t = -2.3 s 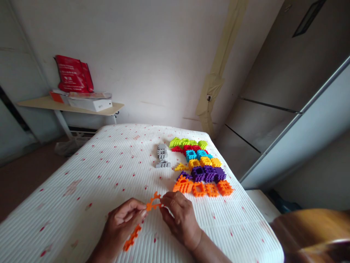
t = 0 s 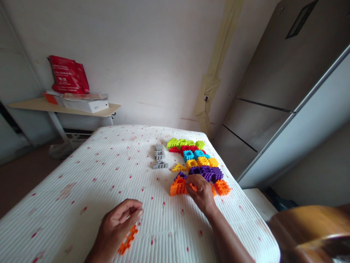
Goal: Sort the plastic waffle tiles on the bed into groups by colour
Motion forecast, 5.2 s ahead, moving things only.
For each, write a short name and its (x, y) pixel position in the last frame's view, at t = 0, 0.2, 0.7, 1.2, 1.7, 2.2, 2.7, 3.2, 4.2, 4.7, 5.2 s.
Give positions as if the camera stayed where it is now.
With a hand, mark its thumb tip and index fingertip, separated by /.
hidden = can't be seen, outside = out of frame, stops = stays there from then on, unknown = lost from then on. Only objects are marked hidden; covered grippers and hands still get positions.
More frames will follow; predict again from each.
left hand: (141, 209)/(140, 210) (151, 207)/(153, 202) (171, 188)/(170, 189) (171, 187)/(169, 193) (171, 187)/(172, 187) (169, 187)/(171, 187) (169, 186)/(171, 185) (170, 187)/(172, 184) (170, 186)/(173, 183) (171, 188)/(174, 180) (145, 205)/(150, 202)
right hand: (189, 184)/(186, 186) (189, 185)/(187, 183) (191, 186)/(188, 183) (190, 186)/(187, 183) (190, 186)/(187, 182) (190, 186)/(187, 182) (189, 185)/(187, 181) (189, 186)/(187, 182) (189, 185)/(187, 182) (189, 185)/(187, 183) (205, 180)/(202, 182)

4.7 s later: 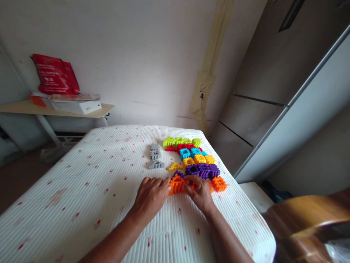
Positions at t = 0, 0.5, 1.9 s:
orange window waffle tile: hidden (121, 247) (152, 206)
left hand: (167, 187)/(170, 180) (140, 207)/(145, 204) (144, 204)/(146, 214)
right hand: (185, 184)/(183, 181) (201, 178)/(198, 180) (157, 219)/(155, 204)

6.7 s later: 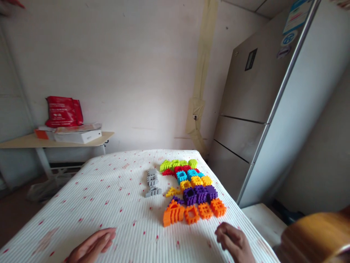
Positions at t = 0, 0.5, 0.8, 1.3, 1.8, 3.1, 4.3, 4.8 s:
pile of multicoloured waffle tiles: (189, 188) (189, 188) (189, 188) (182, 189) (175, 193) (166, 200) (167, 201) (165, 205)
right hand: (220, 230)/(219, 240) (218, 175)/(217, 176) (206, 165)/(205, 164) (188, 166)/(188, 160) (184, 168)/(184, 162) (172, 165)/(175, 166) (176, 166)/(176, 170) (173, 176)/(176, 177)

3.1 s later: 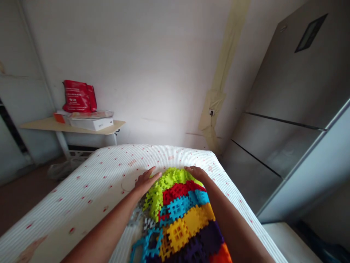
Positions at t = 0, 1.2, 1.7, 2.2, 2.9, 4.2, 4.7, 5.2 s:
pile of multicoloured waffle tiles: (176, 216) (179, 227) (175, 226) (173, 224) (173, 226) (180, 234) (176, 233) (176, 231)
left hand: (159, 175)/(155, 169) (147, 204)/(152, 187) (143, 224)/(145, 194) (151, 210)/(152, 186) (163, 188)/(158, 170) outside/(150, 237) (152, 258)/(158, 213) (170, 232)/(165, 198)
right hand: (185, 169)/(188, 170) (192, 175)/(191, 180) (186, 185)/(189, 186) unknown

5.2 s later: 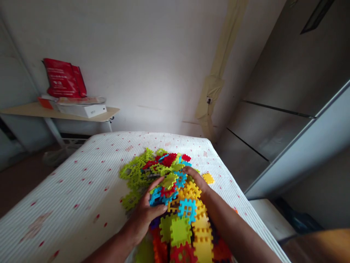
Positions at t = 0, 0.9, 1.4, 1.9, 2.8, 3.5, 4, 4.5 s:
pile of multicoloured waffle tiles: (172, 205) (174, 207) (175, 212) (170, 209) (167, 200) (166, 201) (168, 203) (165, 200)
left hand: (167, 204)/(163, 178) (157, 211)/(159, 185) unknown
right hand: (184, 169)/(180, 170) (202, 177)/(199, 168) outside/(235, 227) (198, 227)/(204, 198) (175, 170)/(177, 161) (174, 171)/(176, 155) unknown

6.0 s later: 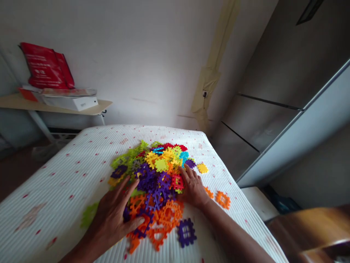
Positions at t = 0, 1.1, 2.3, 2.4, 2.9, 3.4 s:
pile of multicoloured waffle tiles: (157, 187) (153, 189) (151, 193) (149, 192) (148, 181) (148, 183)
left hand: (138, 213)/(136, 181) (140, 212)/(140, 194) unknown
right hand: (178, 197)/(179, 168) (155, 162)/(155, 153) (215, 161)/(214, 158) (207, 157)/(207, 153) (177, 146)/(177, 144) (163, 153)/(163, 150)

